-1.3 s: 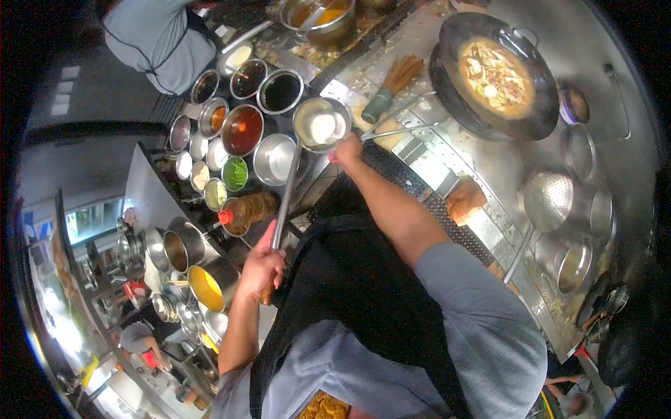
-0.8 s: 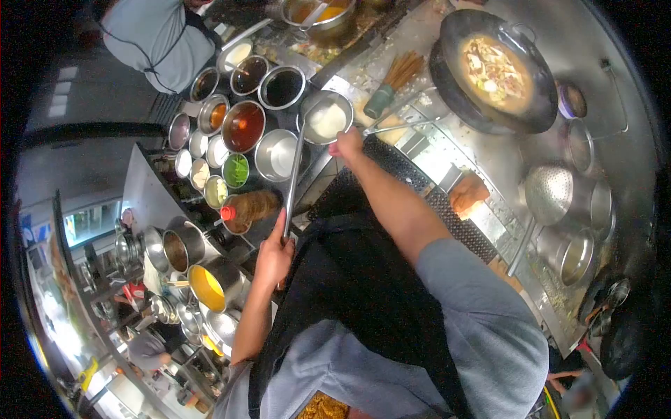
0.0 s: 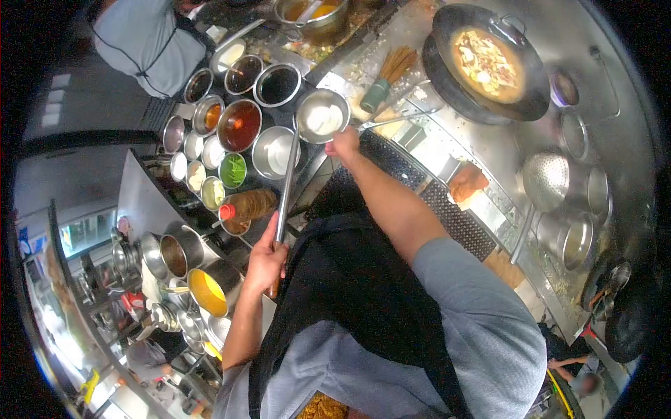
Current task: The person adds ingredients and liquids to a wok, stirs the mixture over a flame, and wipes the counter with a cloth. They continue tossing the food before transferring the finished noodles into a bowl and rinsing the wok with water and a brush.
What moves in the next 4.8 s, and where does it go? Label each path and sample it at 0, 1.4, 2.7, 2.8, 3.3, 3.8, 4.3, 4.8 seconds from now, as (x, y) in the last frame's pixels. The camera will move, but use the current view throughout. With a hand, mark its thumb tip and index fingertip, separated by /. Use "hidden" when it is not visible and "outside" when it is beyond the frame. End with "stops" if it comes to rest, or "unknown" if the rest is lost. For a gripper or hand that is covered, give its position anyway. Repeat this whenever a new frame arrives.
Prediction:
long steel ladle with wooden handle: (291, 168) (288, 170) (456, 92) (474, 89) (486, 82) (455, 36) (459, 36) (468, 82)
orange cloth: (467, 182) (467, 182) (468, 183) (467, 182) (503, 202) (494, 209) (479, 226) (491, 247)
left hand: (287, 244)/(276, 210) (284, 236)/(275, 204) (421, 138)/(422, 103) (433, 120)/(443, 92) (442, 109)/(453, 88) (430, 64)/(438, 41) (436, 63)/(441, 44) (448, 105)/(449, 81)
right hand: (335, 131)/(336, 128) (336, 134)/(337, 129) (470, 182)/(478, 184) (468, 177)/(480, 179) (514, 201)/(503, 191) (512, 206)/(497, 191) (495, 224)/(482, 214) (503, 243)/(494, 233)

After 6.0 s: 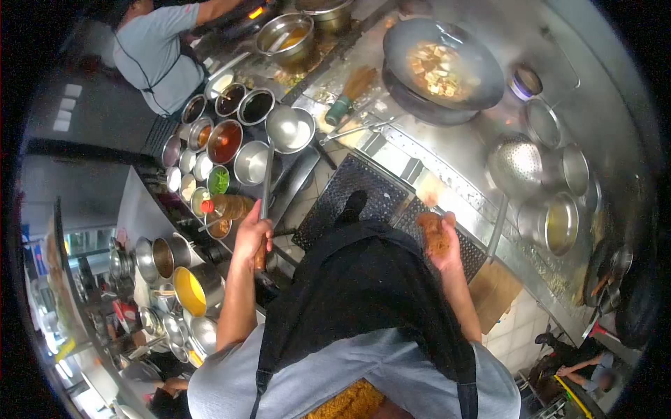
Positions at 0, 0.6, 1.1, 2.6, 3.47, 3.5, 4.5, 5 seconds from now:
long steel ladle with wooden handle: (268, 176) (272, 173) (270, 173) (412, 44) (402, 74) (403, 76) (412, 57) (407, 60)
orange cloth: (433, 233) (432, 233) (433, 235) (436, 240) (439, 249) (438, 250) (431, 238) (431, 240)
left hand: (270, 221)/(262, 196) (267, 208)/(263, 194) (259, 214)/(262, 197) (375, 69)/(389, 53) (380, 83)/(385, 75) (379, 83)/(385, 77) (378, 81)/(391, 68) (359, 71)/(382, 59)
right hand: (445, 219)/(431, 218) (443, 218)/(430, 217) (444, 221)/(431, 221) (452, 236)/(442, 227) (456, 243)/(446, 236) (454, 244)/(444, 237) (448, 236)/(438, 228) (448, 232)/(438, 227)

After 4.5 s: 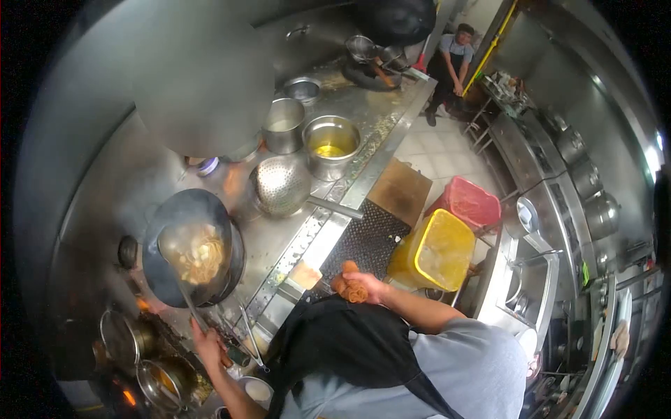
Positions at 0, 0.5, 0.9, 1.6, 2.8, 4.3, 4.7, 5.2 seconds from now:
long steel ladle with wooden handle: (186, 293) (189, 299) (201, 319) (205, 317) outside (184, 306) (174, 300) (200, 303)
orange cloth: (349, 285) (350, 286) (347, 273) (375, 250) (349, 328) (316, 275) stops
left hand: (211, 329)/(197, 313) (202, 343)/(189, 321) (227, 362)/(207, 346) (242, 332)/(221, 328) outside (203, 326)/(191, 317) (192, 323)/(179, 312) (211, 333)/(214, 321)
right hand: (346, 271)/(339, 278) (343, 272)/(338, 279) (338, 260)/(332, 268) (366, 239)/(361, 249) (339, 324)/(337, 329) (307, 261)/(305, 270) (311, 267)/(308, 275) (307, 262)/(303, 272)

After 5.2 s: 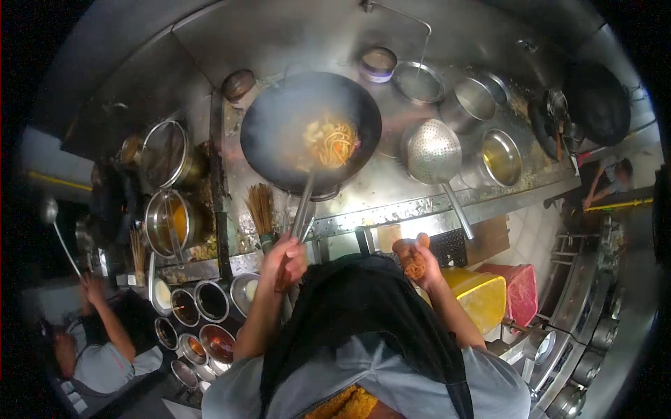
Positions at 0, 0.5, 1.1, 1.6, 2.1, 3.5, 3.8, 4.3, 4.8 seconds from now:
long steel ladle with wooden handle: (306, 199) (270, 185) (273, 181) (273, 209) (332, 396) outside outside outside outside
black wok: (310, 133) (310, 133) (310, 129) (311, 132) (320, 143) (324, 138) (321, 135) (312, 129) (313, 137)
orange cloth: (412, 258) (382, 235) (326, 199) (338, 196) (381, 215) (377, 206) (375, 199) (365, 177) (358, 187)
left hand: (292, 235)/(303, 226) (272, 248)/(259, 218) (275, 230)/(266, 205) (293, 259)/(272, 239) (371, 412)/(351, 400) outside outside outside outside
right hand: (418, 240)/(405, 243) (389, 214)/(375, 219) (323, 184)/(320, 186) (335, 185)/(327, 184) (376, 197)/(365, 205) (368, 195)/(361, 197) (367, 187)/(358, 190) (355, 172)/(345, 170) (346, 177)/(337, 178)

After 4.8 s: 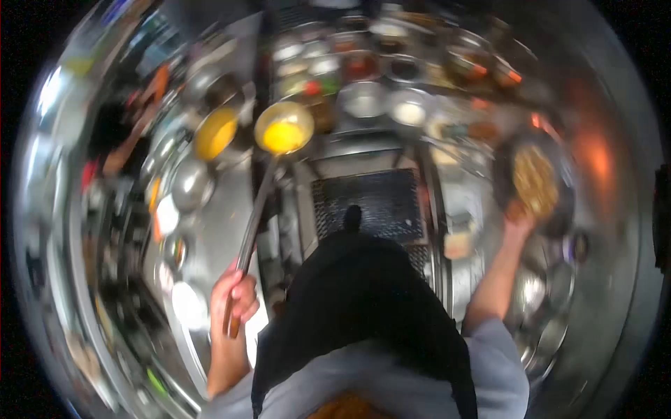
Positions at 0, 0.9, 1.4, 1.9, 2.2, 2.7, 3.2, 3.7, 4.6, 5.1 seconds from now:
long steel ladle with wooden handle: (260, 204) (544, 143) (530, 143) (548, 265) (523, 334) (517, 344) (521, 342) (573, 204) (520, 164) (514, 168)
orange cloth: (517, 212) (511, 194) (513, 192) (479, 280) (403, 347) (350, 330) (364, 325) (341, 301) hidden hidden
left hand: (235, 270)/(249, 245) (538, 143)/(542, 146) (514, 136)/(525, 131) (548, 252)/(548, 260) (528, 339)/(530, 329) (520, 352)/(520, 345) (527, 344)/(528, 341) (570, 188)/(573, 191) (510, 164)/(519, 160) (352, 63)/(354, 64)
right hand: (527, 200)/(525, 193) (522, 192)/(520, 188) (521, 190)/(520, 187) (493, 274)/(489, 272) (416, 346)/(413, 344) (362, 328)/(355, 325) (376, 328)/(372, 324) (345, 288)/(347, 283) (383, 314)/(383, 313) (408, 293)/(402, 294)

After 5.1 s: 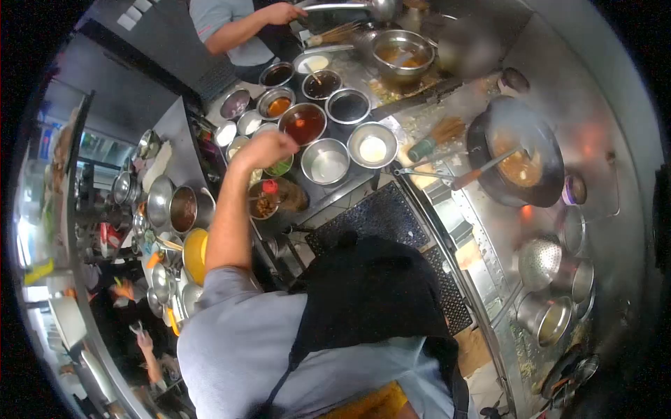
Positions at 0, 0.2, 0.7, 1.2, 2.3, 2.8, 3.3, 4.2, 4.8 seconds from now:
long steel ladle with wooden handle: (493, 162) (493, 162) (493, 162) (493, 162) (493, 162) (493, 162) (493, 143) (499, 140) (505, 137)
orange cloth: hidden (425, 314) (385, 328) (382, 337) (432, 343) (441, 343) (471, 306) (464, 313) (459, 315)
left hand: (297, 152)/(299, 148) (279, 152)/(281, 152) (289, 159)/(290, 155) (281, 161)/(283, 161) (546, 152)/(543, 146) (540, 128)/(535, 126) (465, 152)/(475, 139) (493, 156)/(492, 144) (503, 148)/(507, 137)
right hand: (439, 312)/(434, 314) (416, 311)/(415, 311) (384, 322)/(387, 325) (383, 327)/(383, 334) (435, 333)/(431, 333) (443, 336)/(442, 336) (474, 296)/(471, 296) (469, 304)/(469, 302) (465, 305)/(461, 305)

